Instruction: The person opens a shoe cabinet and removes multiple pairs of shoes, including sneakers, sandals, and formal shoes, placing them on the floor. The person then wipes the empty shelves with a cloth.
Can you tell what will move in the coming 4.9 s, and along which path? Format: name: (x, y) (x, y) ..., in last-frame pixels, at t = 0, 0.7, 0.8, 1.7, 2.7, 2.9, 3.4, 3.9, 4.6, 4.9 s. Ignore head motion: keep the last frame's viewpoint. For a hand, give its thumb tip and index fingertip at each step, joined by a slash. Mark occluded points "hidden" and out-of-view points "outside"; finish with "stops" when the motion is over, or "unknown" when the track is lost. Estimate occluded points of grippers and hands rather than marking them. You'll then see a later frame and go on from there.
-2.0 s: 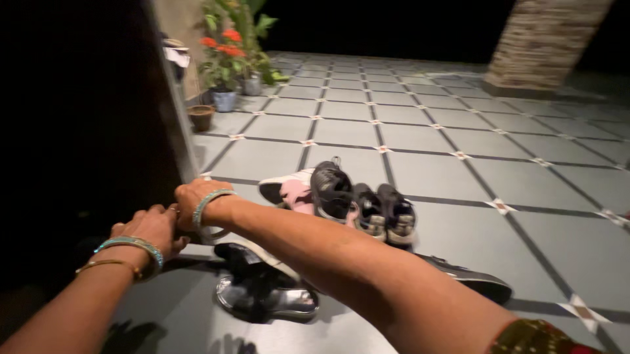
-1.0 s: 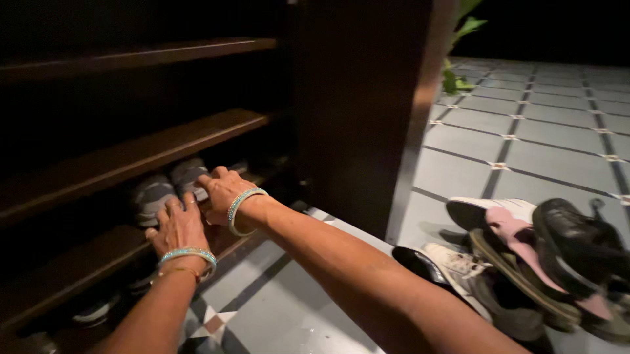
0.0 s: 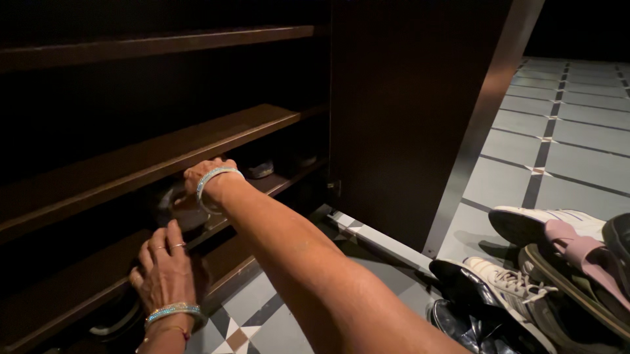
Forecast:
pair of white and grey sneakers with mint stripe: (187, 206) (214, 209) (229, 208) (449, 273) outside outside outside outside outside outside
left hand: (181, 265)/(171, 220) (199, 256)/(194, 228) (202, 257)/(200, 228) (361, 285)/(375, 245) (598, 279)/(602, 243) outside outside outside (564, 299)/(568, 273) (493, 273)/(493, 252)
right hand: (182, 202)/(192, 182) (205, 228)/(244, 205) (219, 230)/(256, 205) (447, 264)/(473, 235) outside outside outside outside (579, 352)/(594, 341) (495, 301)/(496, 274)

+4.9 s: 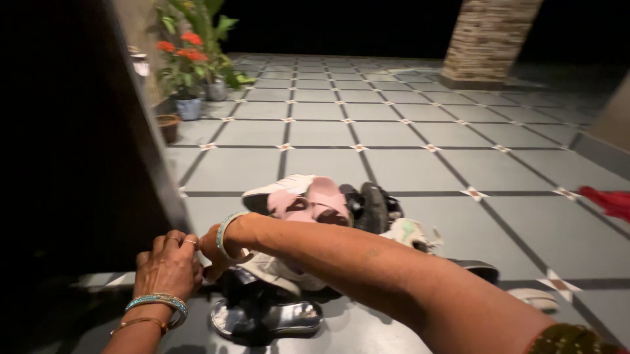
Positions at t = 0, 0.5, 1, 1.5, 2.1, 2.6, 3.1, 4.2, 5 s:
pair of dark grey lace-up sneakers: hidden hidden outside hidden hidden outside outside (187, 251) (279, 236)
left hand: (197, 263)/(194, 244) (45, 329)/(37, 287) outside outside outside outside outside (220, 279)/(178, 266) (318, 258)/(318, 240)
right hand: (212, 283)/(217, 256) (65, 325)/(83, 293) outside/(15, 315) outside outside outside outside (222, 240)/(226, 229) (315, 248)/(314, 246)

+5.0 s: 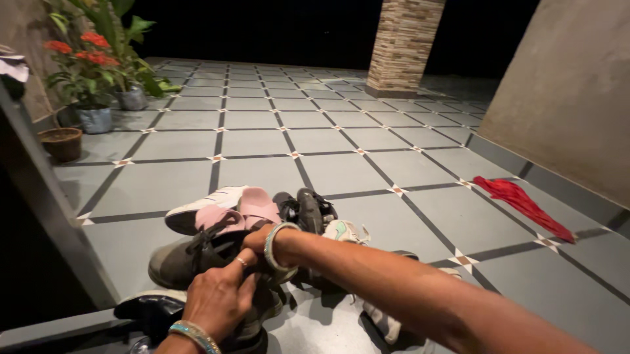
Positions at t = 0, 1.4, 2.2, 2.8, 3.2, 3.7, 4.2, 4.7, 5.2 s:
pair of dark grey lace-up sneakers: (212, 258) (274, 220) (286, 219) stops
left hand: (254, 277)/(254, 257) (267, 241)/(263, 231) (82, 348)/(76, 340) outside outside unknown
right hand: (253, 265)/(253, 262) (281, 218)/(283, 218) (109, 323)/(101, 323) outside outside outside outside outside outside

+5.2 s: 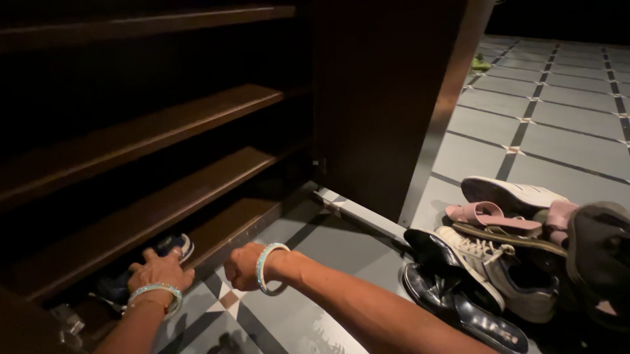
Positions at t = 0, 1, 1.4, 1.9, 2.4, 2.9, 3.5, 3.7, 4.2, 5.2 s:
pair of navy sandals with white soles: (148, 267) (168, 271) (205, 254) (286, 248) (393, 283) (424, 330) (407, 327) (407, 327) (405, 316) (518, 212)
left hand: (193, 273)/(178, 251) (205, 240)/(187, 251) (231, 225)/(216, 232) (312, 226)/(290, 223) (412, 265)/(405, 259) (446, 289)/(432, 281) (393, 321)/(368, 314) (385, 316)/(369, 287) (395, 303)/(389, 274) (450, 269)/(452, 237)
right hand: (240, 280)/(237, 283) (262, 272)/(258, 274) (271, 252)/(275, 255) (333, 231)/(337, 234) (416, 245)/(414, 242) (452, 273)/(451, 264) (429, 317)/(428, 307) (426, 334)/(423, 322) (431, 321)/(426, 312) (558, 192)/(554, 179)

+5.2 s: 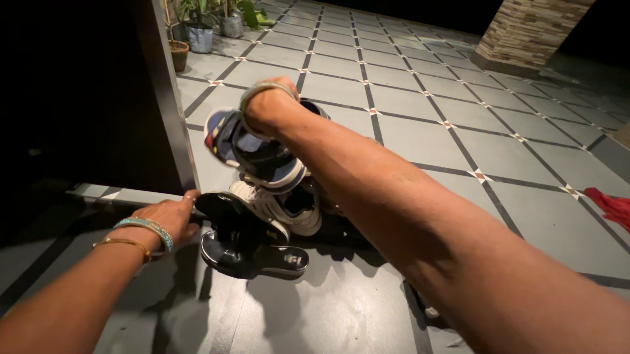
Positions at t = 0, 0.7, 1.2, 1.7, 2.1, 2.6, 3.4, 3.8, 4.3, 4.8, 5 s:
pair of navy sandals with white soles: (258, 149) (267, 169) (275, 159) stops
pair of black slides: hidden hidden hidden hidden hidden hidden hidden outside outside (63, 271) (109, 257)
left hand: (192, 229)/(194, 194) (197, 241)/(196, 204) (157, 255)/(157, 218) (62, 286)/(67, 244) outside outside outside outside outside outside/(1, 259) (20, 296)/(35, 268)
right hand: (263, 124)/(260, 111) (243, 157)/(241, 149) (173, 178)/(169, 168) (80, 203)/(89, 193) outside outside outside outside outside/(14, 246) (91, 297)/(96, 266) (126, 289)/(126, 259)

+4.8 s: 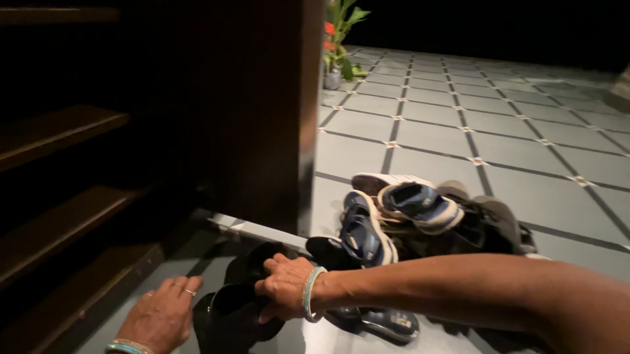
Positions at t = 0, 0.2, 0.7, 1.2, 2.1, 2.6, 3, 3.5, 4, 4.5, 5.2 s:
pair of black slides: (241, 295) (275, 290) (321, 290) (332, 328) (328, 336) stops
dark grey shoe with pale collar: hidden hidden hidden hidden hidden hidden hidden hidden hidden (109, 270) (248, 267)
dark grey shoe: hidden hidden hidden hidden hidden hidden hidden hidden hidden (154, 251) (291, 254)
left hand: (186, 302)/(197, 275) (203, 308)/(211, 287) (262, 310)/(266, 290) (286, 353)/(289, 313) (241, 339)/(243, 317) (169, 314)/(166, 312) (95, 266)/(85, 262) (36, 272)/(36, 283) (48, 289)/(38, 301) (139, 301)/(109, 291) (264, 310)/(234, 283)
right hand: (264, 324)/(263, 295) (293, 323)/(288, 294) (357, 332)/(340, 311) (361, 329)/(358, 312) (276, 332)/(277, 315) (202, 308)/(213, 298) (112, 254)/(109, 235) (81, 231)/(88, 222) (83, 247)/(92, 240) (165, 294)/(149, 287) (322, 308)/(301, 302)

